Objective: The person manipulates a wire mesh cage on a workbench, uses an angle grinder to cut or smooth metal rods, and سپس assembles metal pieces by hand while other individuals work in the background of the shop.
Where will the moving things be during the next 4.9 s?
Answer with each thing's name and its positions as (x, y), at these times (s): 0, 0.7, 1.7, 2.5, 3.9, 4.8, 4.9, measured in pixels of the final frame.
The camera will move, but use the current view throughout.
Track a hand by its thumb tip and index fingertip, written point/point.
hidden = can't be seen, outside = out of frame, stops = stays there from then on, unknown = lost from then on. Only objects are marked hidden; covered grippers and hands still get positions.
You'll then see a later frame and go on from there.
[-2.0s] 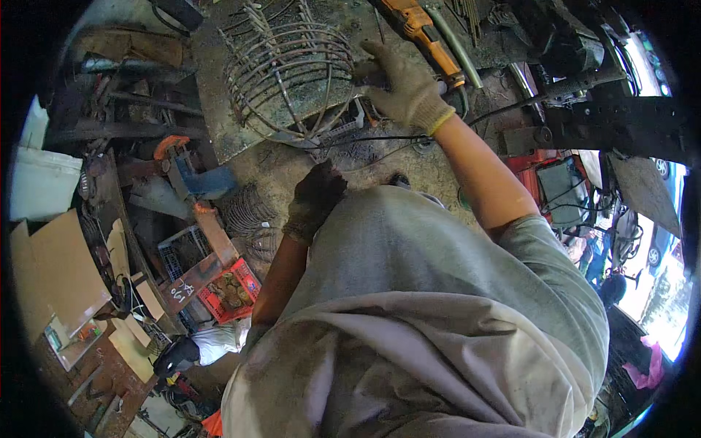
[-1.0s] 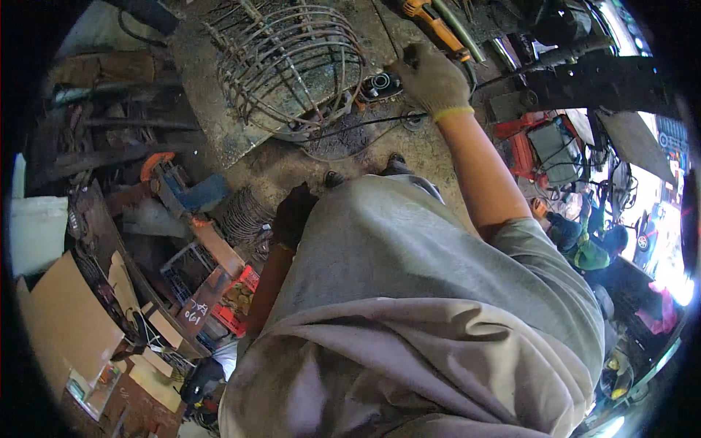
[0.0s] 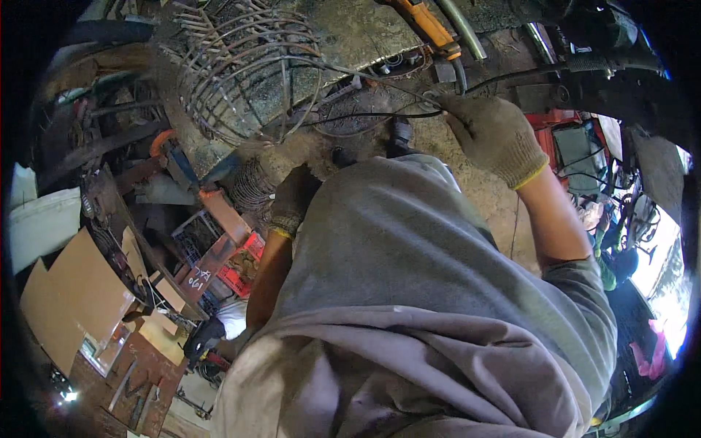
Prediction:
long thin metal rod: (378, 80) (390, 101) (375, 101) (395, 66) (358, 41) stops
left hand: (311, 179)/(307, 168) (318, 177)/(313, 162) (306, 183)/(298, 172) (305, 182)/(299, 170) (304, 216)/(302, 214) (297, 211)/(292, 215) (298, 212)/(293, 217)
right hand: (452, 117)/(443, 100) (452, 151)/(437, 139) (427, 155)/(423, 143) (435, 125)/(426, 109) (390, 145)/(399, 114) (392, 105)/(408, 77) (386, 95)/(402, 66)

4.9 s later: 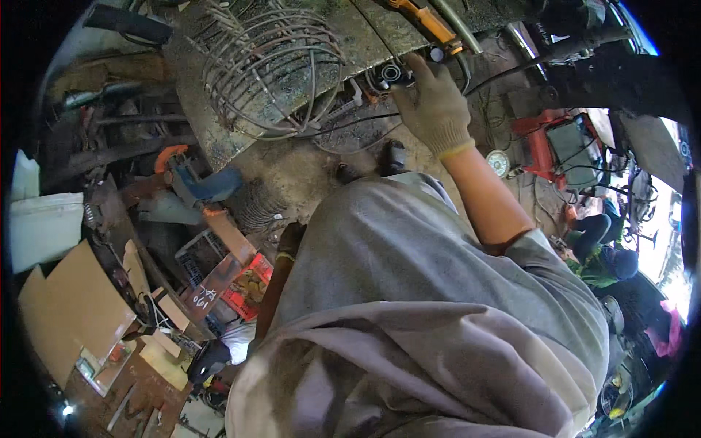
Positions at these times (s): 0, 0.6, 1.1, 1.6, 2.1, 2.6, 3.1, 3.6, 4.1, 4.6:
long thin metal rod: (376, 31) (369, 26) (367, 42) (352, 24) (366, 28) stops
left hand: (306, 225)/(301, 230) (315, 220)/(310, 227) (320, 205)/(312, 209) (309, 213)/(306, 210) (258, 197)/(260, 191) (183, 126)/(181, 119) (186, 48)/(188, 36) (225, 7)/outside (215, 4)/outside (204, 1)/outside
right hand: (402, 88)/(413, 63) (391, 66)/(385, 56) (407, 84)/(401, 83) (395, 74)/(390, 50) (377, 64)/(398, 32) (409, 165)/(421, 157) (412, 206)/(417, 204) (418, 227)/(424, 229) (413, 220)/(417, 221) (405, 215)/(410, 215)

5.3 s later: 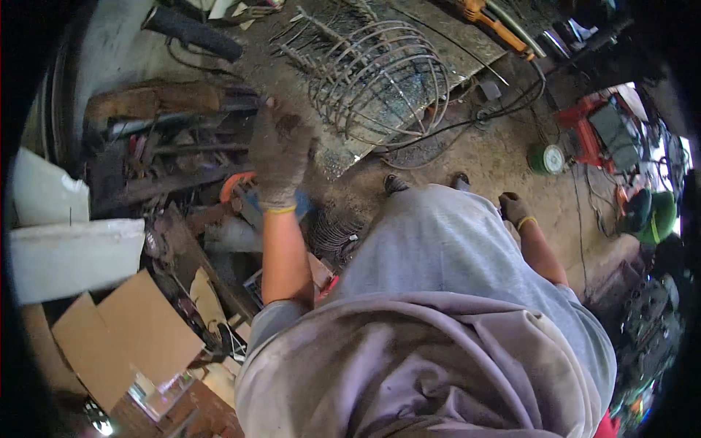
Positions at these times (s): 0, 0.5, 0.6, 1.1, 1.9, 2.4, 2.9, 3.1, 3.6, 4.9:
short metal rod: hidden hidden hidden hidden hidden hidden hidden hidden outside (439, 100)
left hand: (308, 122)/(277, 101) (372, 105)/(315, 65) (374, 107)/(314, 65) (388, 117)/(342, 74) (353, 146)/(329, 134) (343, 134)/(320, 129) (347, 143)/(333, 139) (339, 147)/(332, 143) (329, 147)/(317, 146) (381, 160)/(367, 141)
right hand: (498, 196)/(498, 196) (510, 204)/(509, 205) (512, 209)/(511, 210) (511, 198)/(508, 199) (508, 196)/(507, 198) (529, 161)/(528, 158) (544, 31)/(545, 28) (520, 2)/(522, 3) (509, 8)/(514, 7) (501, 57)/(483, 50)

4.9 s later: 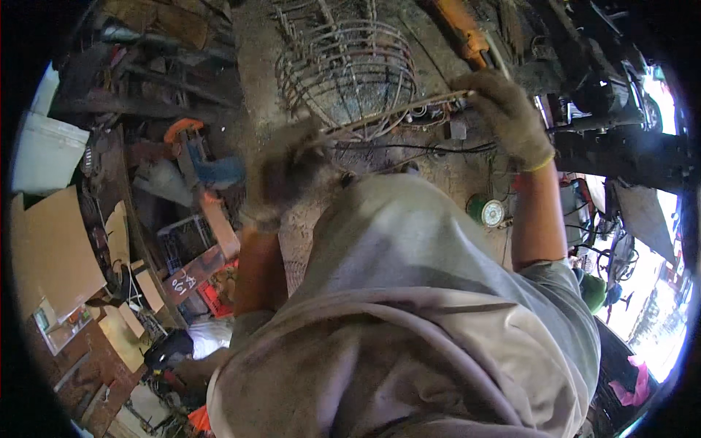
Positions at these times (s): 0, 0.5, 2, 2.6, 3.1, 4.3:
short metal rod: (394, 112) (378, 145) hidden hidden hidden hidden
left hand: (315, 148)/(309, 126) (315, 171)/(319, 153) (242, 42)/(234, 34) outside outside (289, 9)/outside
right hand: (475, 96)/(461, 83) (434, 150)/(431, 136) (527, 67)/(529, 63) (514, 63)/(519, 62) stops

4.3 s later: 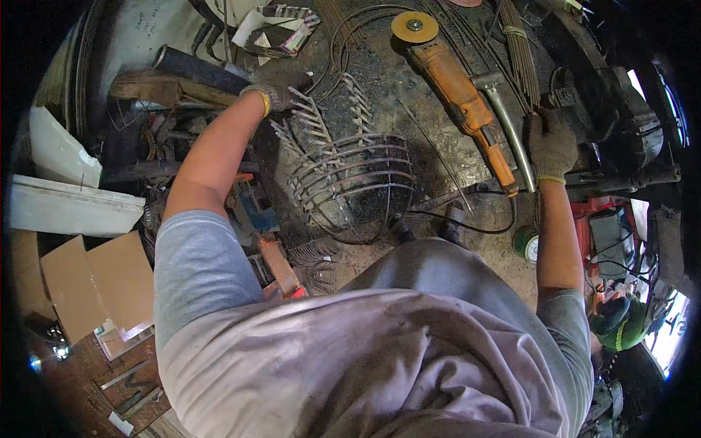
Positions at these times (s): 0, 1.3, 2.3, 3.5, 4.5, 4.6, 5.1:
domed wire cage: (350, 175) (350, 175) (350, 175) (351, 183) (353, 185) (352, 185) (358, 188)
curved metal rod: (336, 38) (342, 69) (286, 8) (345, 170) (353, 182) (351, 181) (358, 176)
left hand: (297, 88)/(306, 72) (279, 117)/(291, 96) (209, 101)/(222, 84) (309, 228)/(298, 216) (309, 222)/(302, 212) stops
right hand: (537, 116)/(542, 110) (538, 113)/(546, 109) (534, 110)/(543, 103) (418, 185)/(421, 166) (419, 196)/(420, 181) (417, 191)/(419, 175) (439, 181)/(436, 164)

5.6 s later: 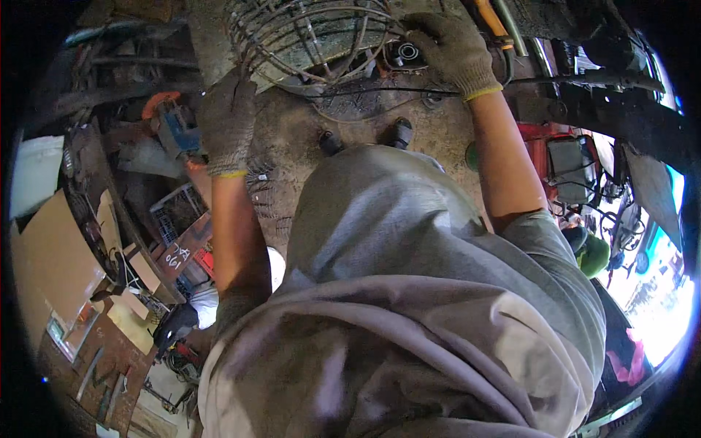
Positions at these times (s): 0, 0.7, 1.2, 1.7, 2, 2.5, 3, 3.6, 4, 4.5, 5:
domed wire cage: (313, 35) (314, 37) (311, 32) (311, 24) (310, 21) (309, 20) (310, 18) (312, 14) (306, 13) (302, 9) (288, 4)
curved metal rod: (318, 11) (309, 15) (313, 16) (309, 11) (310, 12) (312, 11) (314, 13) (321, 14) (318, 16) (317, 16) (301, 17)
left hand: (251, 84)/(245, 74) (240, 90)/(227, 77) (254, 79)/(243, 72) (250, 79)/(242, 73) (251, 82)/(241, 76) (251, 82)/(241, 75) (252, 83)/(241, 77) (249, 84)/(238, 77) (246, 84)/(235, 77) (239, 79)/(231, 77) (229, 83)/(216, 81)
right hand: (412, 33)/(415, 20) (404, 28)/(409, 19) (404, 28)/(408, 20) (401, 28)/(405, 21) (402, 29)/(407, 22) (403, 34)/(409, 19) (448, 44)/(453, 26) (422, 17)/(423, 5) (403, 40)/(402, 29) (393, 39)/(393, 27) (383, 45)/(383, 29)

